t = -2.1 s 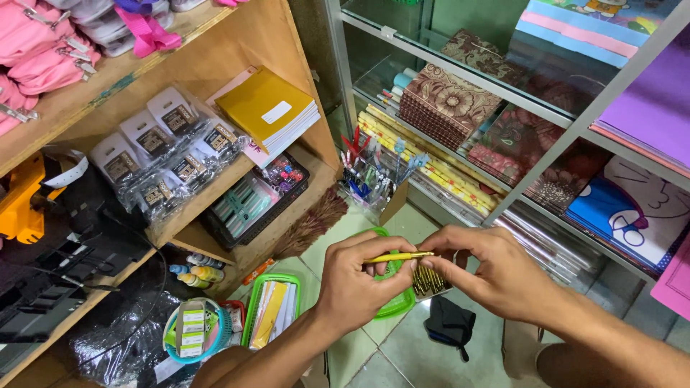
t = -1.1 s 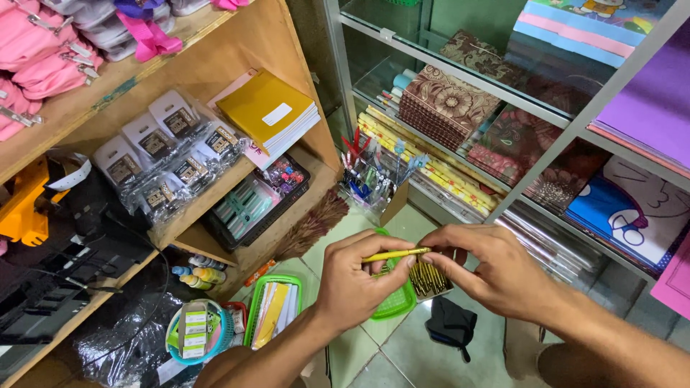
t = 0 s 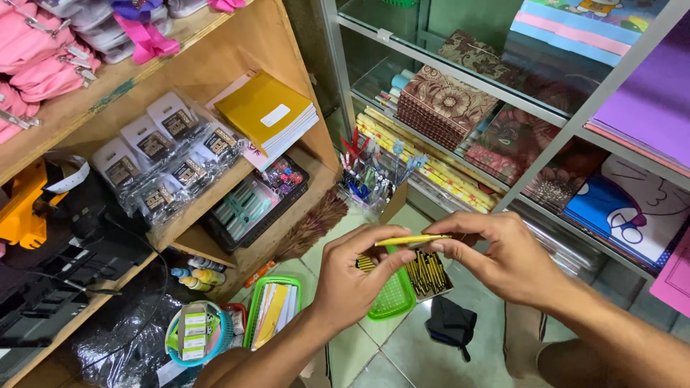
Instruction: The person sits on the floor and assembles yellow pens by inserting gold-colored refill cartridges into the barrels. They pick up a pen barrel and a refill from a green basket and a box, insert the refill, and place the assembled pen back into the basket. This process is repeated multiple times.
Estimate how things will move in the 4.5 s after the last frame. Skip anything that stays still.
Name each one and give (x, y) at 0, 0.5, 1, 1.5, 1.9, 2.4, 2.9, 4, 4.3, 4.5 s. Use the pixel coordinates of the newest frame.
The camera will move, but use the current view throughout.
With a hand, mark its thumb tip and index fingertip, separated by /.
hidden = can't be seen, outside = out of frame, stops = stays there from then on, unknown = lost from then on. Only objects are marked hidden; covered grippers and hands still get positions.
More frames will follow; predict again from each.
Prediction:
yellow pen: (408, 240) (416, 247) (404, 241) (409, 231) (401, 232) (403, 237) (422, 238) (416, 250) (414, 237) (418, 235)
left hand: (404, 250)/(404, 231) (401, 250)/(405, 241) (407, 251)/(406, 235) (399, 242)/(397, 225) (402, 249)/(416, 237) (399, 245)/(416, 249) (399, 244)/(416, 239) (408, 265)/(408, 249) (388, 252)/(387, 242) (389, 251)/(389, 238)
right hand: (436, 247)/(427, 235) (435, 256)/(423, 246) (435, 250)/(428, 233) (440, 239)/(434, 222) (419, 268)/(422, 252) (436, 246)/(426, 224) (449, 231)/(442, 218) (431, 250)/(427, 242) (447, 234)/(444, 229) (447, 237)/(441, 223)

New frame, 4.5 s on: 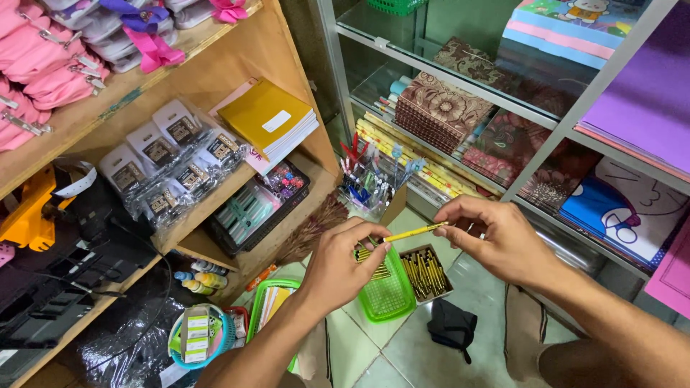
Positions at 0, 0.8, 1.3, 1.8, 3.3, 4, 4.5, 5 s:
yellow pen: (414, 232) (392, 258) (374, 269) (373, 275) hidden hidden hidden hidden
yellow pen: hidden hidden hidden hidden (406, 203) (401, 236) (414, 244) (421, 239)
left hand: (386, 247)/(386, 234) (372, 264)/(375, 259) (365, 273)/(363, 272) (366, 280)/(365, 281) (406, 213)/(408, 211) (412, 247)/(413, 236) (412, 254)/(410, 235) (418, 250)/(418, 232)
right hand: (442, 233)/(436, 219) (440, 285)/(425, 236) (445, 283)/(433, 247) (452, 268)/(440, 238) (476, 237)/(476, 217) (432, 256)/(431, 247) (431, 255)/(426, 244) (427, 246)/(426, 240)

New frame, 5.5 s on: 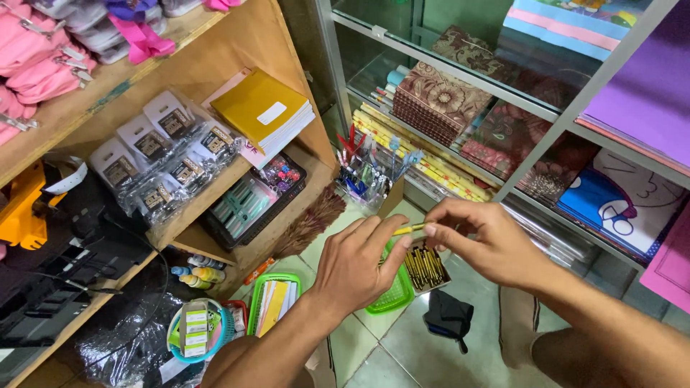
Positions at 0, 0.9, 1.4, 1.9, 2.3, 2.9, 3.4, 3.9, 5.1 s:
yellow pen: (404, 231) (387, 229) (385, 232) (387, 236) (391, 238) (389, 218) (384, 218) (384, 226) (387, 231)
gold pen cap: (422, 226) (444, 213) (438, 218) stops
left hand: (408, 241)/(403, 221) (386, 237)/(392, 223) (385, 238)/(389, 223) (394, 244)/(391, 228) (395, 244)/(392, 232) (385, 223)/(390, 217) (370, 214)/(384, 209) (377, 217)/(395, 212) (399, 238)/(397, 227)
right hand: (427, 232)/(424, 235) (449, 223)/(450, 211) (443, 231)/(445, 217) (445, 229)/(446, 214) (446, 229)/(447, 215) (446, 226)/(445, 213) (445, 227)/(444, 213) (444, 228)/(444, 214) (440, 228)/(438, 215)

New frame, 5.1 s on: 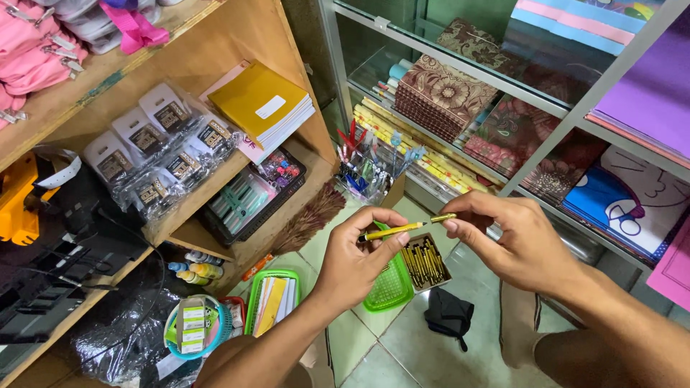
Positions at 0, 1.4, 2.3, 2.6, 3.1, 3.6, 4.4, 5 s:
yellow pen: (392, 231) (395, 247) (407, 228) (370, 257) (371, 265) (366, 268) hidden hidden
gold pen cap: (443, 218) (419, 245) (423, 226) hidden hidden hidden hidden hidden
left hand: (405, 237)/(403, 226) (405, 254)/(407, 241) (400, 237)/(403, 225) (368, 261)/(368, 259) (364, 274)/(363, 279) (362, 269)/(360, 272) (413, 262)/(402, 265) (412, 251)/(404, 242)
right hand: (448, 229)/(446, 215) (422, 255)/(416, 246) (423, 233)/(427, 224) (435, 243)/(427, 221) (446, 252)/(442, 230) (437, 248)/(433, 222) (489, 252)/(484, 226) (487, 237)/(481, 210)

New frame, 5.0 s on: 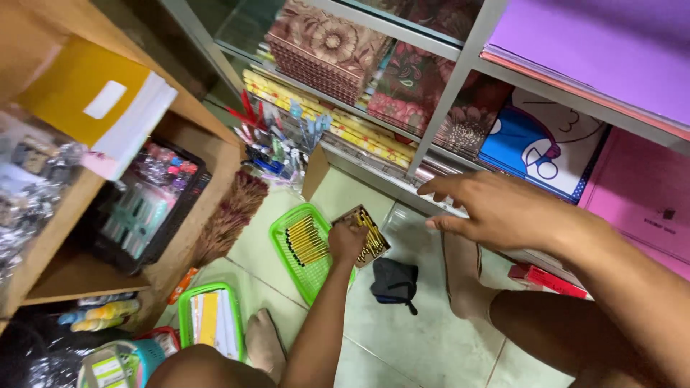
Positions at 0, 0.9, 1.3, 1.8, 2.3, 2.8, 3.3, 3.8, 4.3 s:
yellow pen: (360, 222) (304, 283) (294, 290) (318, 276) (310, 283) (263, 257) (293, 263) (312, 256) (308, 250)
gold pen cap: hidden hidden (313, 285) (330, 273) (345, 267) (416, 174) (348, 239) (344, 247) (370, 261)
left hand: (366, 229)/(356, 221) (313, 300)/(301, 279) (298, 315)/(282, 296) (314, 301)/(300, 298) (332, 309)/(296, 270) (278, 276)/(262, 252) (287, 246)/(322, 249) (286, 252)/(298, 232) (296, 262)/(292, 220)
right hand: (421, 230)/(415, 191) (347, 252)/(372, 280) (336, 276)/(340, 295) (346, 265)/(353, 284) (365, 275)/(367, 273) (428, 187)/(416, 193) (364, 254)/(361, 230) (357, 258)/(362, 239) (379, 261)/(389, 262)

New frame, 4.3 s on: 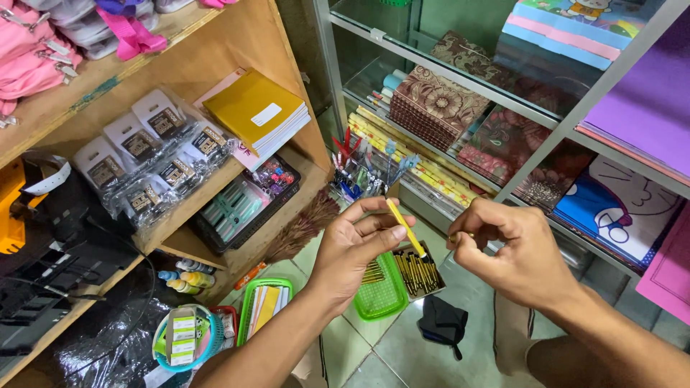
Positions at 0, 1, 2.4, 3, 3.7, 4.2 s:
gold pen cap: (452, 241) (442, 238) hidden (427, 271) stops
left hand: (399, 230)/(394, 205) (396, 229)/(386, 205) (412, 238)/(414, 229) (391, 217)/(405, 225) (398, 223)/(412, 233) (405, 232)/(410, 237)
right hand: (460, 241)/(467, 244) (442, 254)/(444, 242) (422, 254)/(419, 263) (423, 258)/(408, 276) (422, 263)/(413, 275) (422, 262)/(414, 274)

